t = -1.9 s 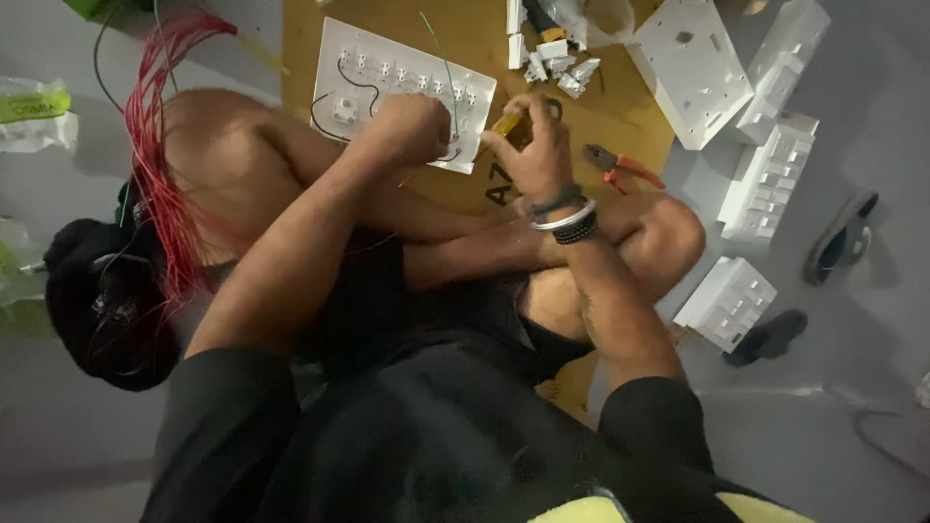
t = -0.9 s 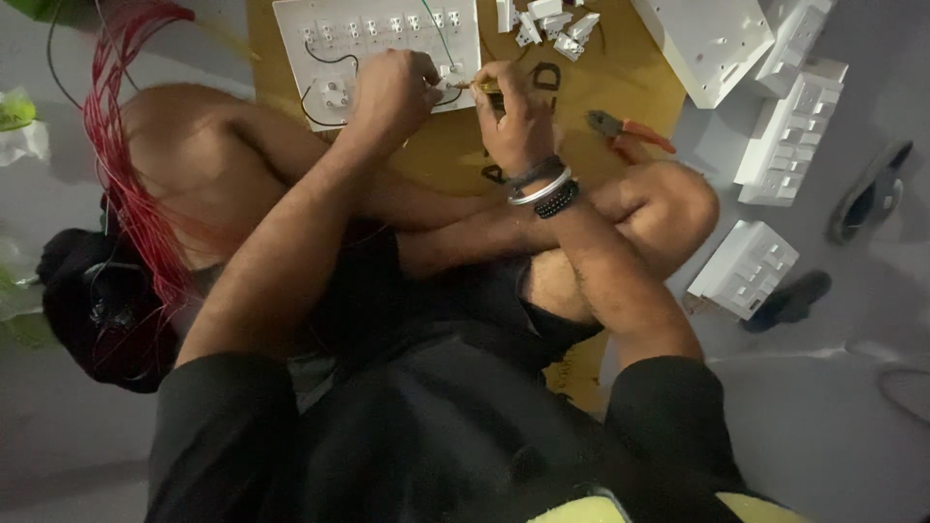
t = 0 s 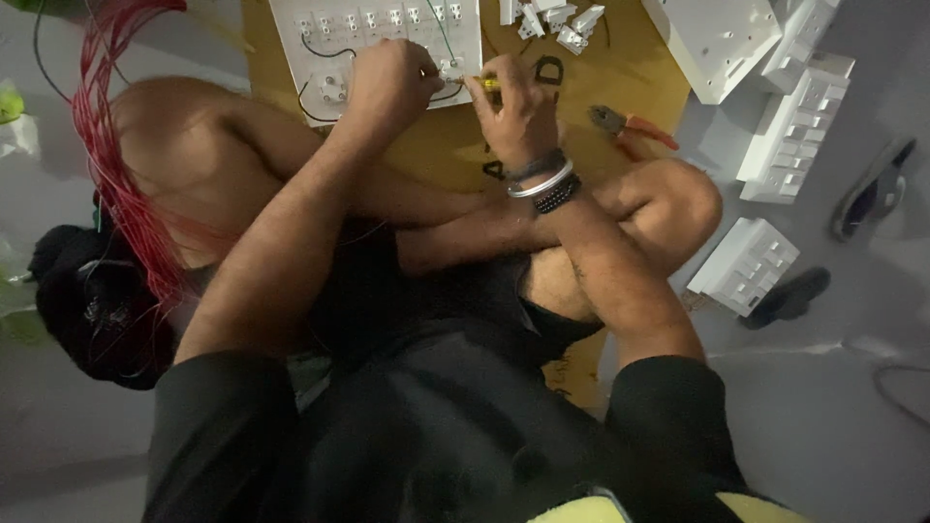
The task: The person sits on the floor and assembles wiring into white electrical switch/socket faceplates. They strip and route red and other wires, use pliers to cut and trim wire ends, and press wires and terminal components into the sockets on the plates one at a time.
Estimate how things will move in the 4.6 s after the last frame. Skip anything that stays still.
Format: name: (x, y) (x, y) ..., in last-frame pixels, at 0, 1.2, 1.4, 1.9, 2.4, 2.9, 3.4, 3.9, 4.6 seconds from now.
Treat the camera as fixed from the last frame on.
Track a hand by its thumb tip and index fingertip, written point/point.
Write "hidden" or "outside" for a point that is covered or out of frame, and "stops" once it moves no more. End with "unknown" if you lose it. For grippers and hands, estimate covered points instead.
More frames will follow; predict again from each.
yellow screwdriver: (487, 84) (471, 75) (472, 74) (530, 8) (463, 65) (458, 67) (485, 69) stops
white switch faceplate with terminals: (378, 52) (379, 39) (378, 40) (379, 32) (379, 33) (378, 34) (376, 44) (379, 34) (376, 32)
long black wire: (337, 119) (361, 104) (359, 105) (362, 99) (366, 100) (366, 101) (362, 109) (359, 99) (357, 97)
left hand: (442, 82)/(429, 77) (445, 87)/(438, 93) (444, 88)/(438, 97) (452, 87)/(439, 94) (449, 99)/(439, 100) (449, 99)/(439, 100) (449, 95)/(440, 98) (446, 96)/(434, 102) (446, 92)/(434, 104)
right hand: (470, 77)/(486, 73) (463, 68)/(471, 47) (464, 64)/(468, 46) (491, 16)/(512, 27) (447, 66)/(461, 61) (453, 69)/(450, 60) (469, 70)/(483, 54) (471, 76)/(484, 62) (472, 80)/(484, 65)

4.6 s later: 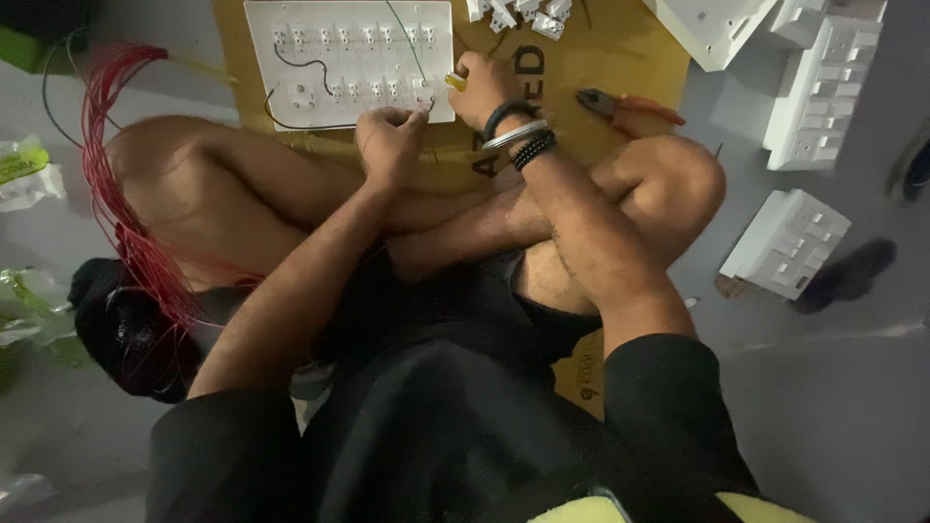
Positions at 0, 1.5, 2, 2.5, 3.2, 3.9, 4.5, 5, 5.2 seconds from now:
yellow screwdriver: (456, 81) (456, 88) (455, 88) (456, 73) (440, 88) (443, 83) (429, 93) (432, 92) (417, 95)
left hand: (425, 110)/(417, 122) (428, 107)/(417, 111) (423, 107)/(412, 113) (418, 104)/(413, 98) (417, 94)/(414, 90) stops
right hand: (452, 94)/(463, 77) (453, 98)/(463, 80) (451, 99)/(462, 79) (439, 64)/(455, 39) (423, 89)/(432, 76) (431, 83)/(432, 59) (418, 86)/(417, 64) (427, 93)/(419, 67) (414, 100)/(407, 70)

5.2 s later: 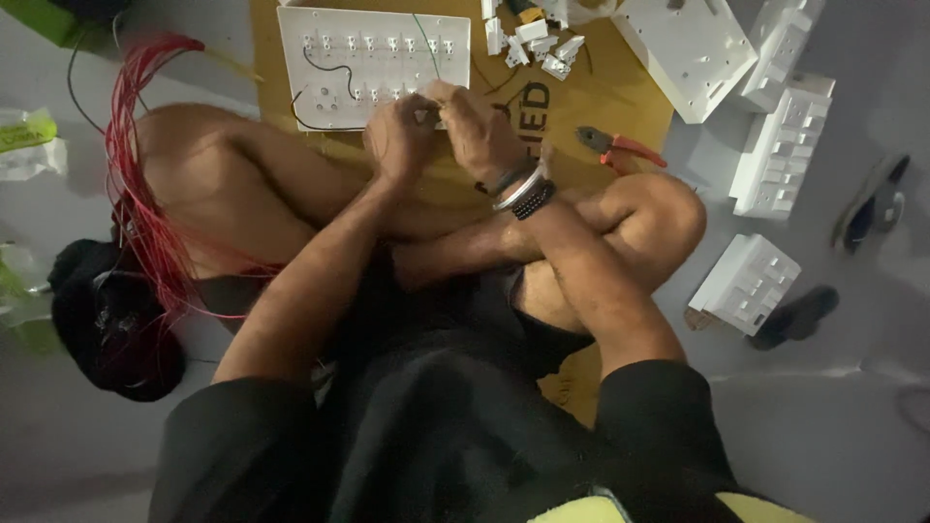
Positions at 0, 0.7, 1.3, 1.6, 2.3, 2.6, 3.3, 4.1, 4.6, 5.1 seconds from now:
yellow screwdriver: (443, 108) (449, 101) (450, 102) (469, 104) (446, 102) (441, 103) (415, 105) (421, 106) stops
long black wire: (355, 129) (357, 125) (357, 126) (333, 138) stops
left hand: (431, 109)/(431, 102) (434, 111)/(433, 103) (438, 104)/(435, 99) (420, 120)/(414, 110) (414, 112)/(413, 98) stops
right hand: (438, 112)/(439, 83) (444, 104)/(442, 82) (448, 102)/(443, 74) (458, 103)/(464, 67) (436, 105)/(438, 69) (434, 107)/(433, 73) (411, 98)/(409, 73) (425, 102)/(424, 81) (427, 106)/(429, 85) (426, 98)/(428, 67)

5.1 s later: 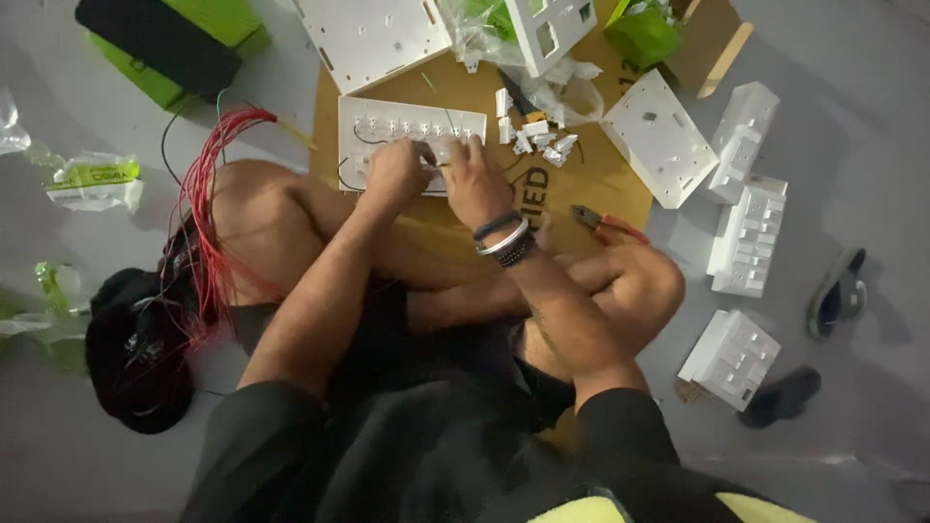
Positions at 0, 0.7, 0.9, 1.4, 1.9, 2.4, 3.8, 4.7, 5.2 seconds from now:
yellow screwdriver: (448, 164) (503, 182) (474, 178) (448, 182) (471, 166) (471, 166) (458, 164) (451, 167) (449, 162)
white switch faceplate with terminals: (411, 147) (407, 150) (400, 147) (400, 145) (401, 145) (399, 146) (397, 143) stops
left hand: (428, 171)/(430, 164) (420, 176)/(425, 162) (420, 175)/(420, 161) (420, 176)/(420, 158) (443, 149)/(438, 145) (450, 157)/(440, 155) (423, 158)/(419, 145) (425, 172)/(429, 158) (424, 172)/(428, 162)
right hand: (446, 158)/(449, 133) (504, 161)/(513, 154) (476, 182)/(469, 173) (449, 186)/(442, 186) (452, 164)/(451, 160) (450, 164)/(449, 162) (443, 163)/(449, 161) (439, 164)/(443, 159) (441, 166)/(442, 157)

